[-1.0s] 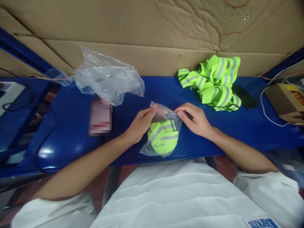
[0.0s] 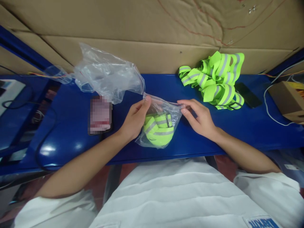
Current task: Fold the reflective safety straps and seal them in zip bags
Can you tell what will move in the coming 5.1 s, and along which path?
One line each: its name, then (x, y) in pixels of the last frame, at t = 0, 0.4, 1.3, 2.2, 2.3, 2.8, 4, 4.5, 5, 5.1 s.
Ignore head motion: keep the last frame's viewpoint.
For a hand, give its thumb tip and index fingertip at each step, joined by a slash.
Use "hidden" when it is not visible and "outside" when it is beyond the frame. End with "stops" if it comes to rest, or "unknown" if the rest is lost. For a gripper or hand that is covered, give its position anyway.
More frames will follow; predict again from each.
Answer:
left hand: (150, 95)/(160, 104) (150, 95)/(159, 104) (150, 96)/(159, 106) (152, 96)/(160, 106) (152, 96)/(160, 106) (153, 97)/(160, 107) (155, 100)/(159, 102) (158, 101)/(162, 104) (153, 98)/(158, 100) (153, 98)/(158, 100)
right hand: (182, 111)/(177, 104) (183, 110)/(178, 105) (181, 111)/(178, 106) (181, 112)/(178, 107) (181, 111)/(177, 107) (182, 110)/(177, 106) (181, 106)/(184, 109) (177, 111)/(180, 114) (178, 108)/(181, 109) (178, 108)/(181, 109)

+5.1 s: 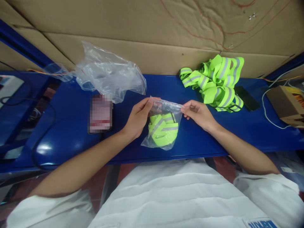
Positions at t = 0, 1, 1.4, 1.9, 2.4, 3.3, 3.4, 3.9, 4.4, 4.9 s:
zip bag with folded reflective strap: (162, 125) (163, 127) (163, 129) (162, 133) stops
left hand: (155, 98)/(160, 100) (158, 101)/(157, 108) (162, 105)/(160, 112) (164, 110)/(161, 114) (166, 110)/(161, 116) (167, 111)/(161, 115) (167, 111)/(162, 115) (169, 115)/(164, 116) stops
right hand: (179, 109)/(182, 110) (179, 110)/(181, 111) (180, 112)/(182, 115) (176, 115)/(179, 117) stops

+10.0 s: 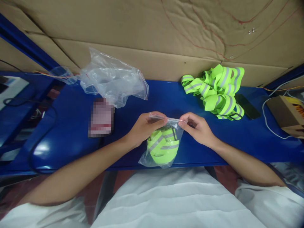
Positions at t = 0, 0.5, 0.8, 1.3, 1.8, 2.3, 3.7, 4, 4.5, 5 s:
zip bag with folded reflective strap: (163, 142) (163, 142) (162, 142) (163, 143) (162, 144) (162, 144) (166, 134) (171, 93) (171, 81) (171, 81)
empty clear zip bag: hidden hidden hidden hidden hidden hidden hidden hidden (127, 83) (166, 114)
left hand: (171, 121)/(167, 121) (171, 121)/(167, 121) (170, 121)/(167, 121) (172, 122)/(168, 122) (172, 123)/(168, 123) (173, 124)/(168, 124) (155, 104)/(160, 101) (153, 104)/(149, 95) (131, 95)/(137, 82) (163, 103)/(165, 100)
right hand: (179, 123)/(180, 124) (178, 122)/(179, 123) (178, 122)/(180, 123) (177, 124)/(178, 126) (176, 124)/(178, 128) (175, 126)/(177, 127) (178, 129)/(171, 123) (179, 88)/(175, 89) (183, 85)/(186, 68) (188, 111)/(188, 93)

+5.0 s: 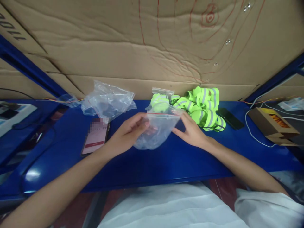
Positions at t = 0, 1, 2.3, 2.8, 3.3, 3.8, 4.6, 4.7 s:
empty clear zip bag: (155, 129) (130, 102) stops
neon reflective strap with black buckle: (207, 119) (174, 124) (177, 134) (182, 141) (174, 140) stops
left hand: (148, 121)/(151, 118) (173, 145)/(168, 127) (170, 161)/(168, 139) (168, 157)/(169, 147) (153, 138)/(156, 144) (159, 141)/(165, 130) stops
right hand: (173, 126)/(172, 111) (176, 123)/(177, 116) (177, 132)/(182, 131) (193, 121)/(195, 126) (174, 158)/(169, 138) (177, 140)/(178, 139) (174, 146)/(168, 124) (168, 159)/(160, 144)

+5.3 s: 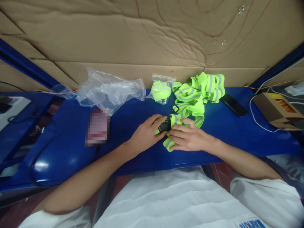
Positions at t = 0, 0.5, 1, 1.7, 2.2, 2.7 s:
neon reflective strap with black buckle: (180, 125) (181, 124) (182, 125) (183, 120) stops
left hand: (164, 130)/(167, 119) (163, 129)/(166, 120) (163, 130)/(165, 121) (164, 129)/(165, 122) (164, 129)/(165, 123) (169, 134)/(170, 129)
right hand: (171, 147)/(170, 141) (177, 132)/(186, 131) (174, 135)/(172, 128) (176, 128)/(179, 125) (174, 130)/(173, 116) (176, 129)/(171, 126)

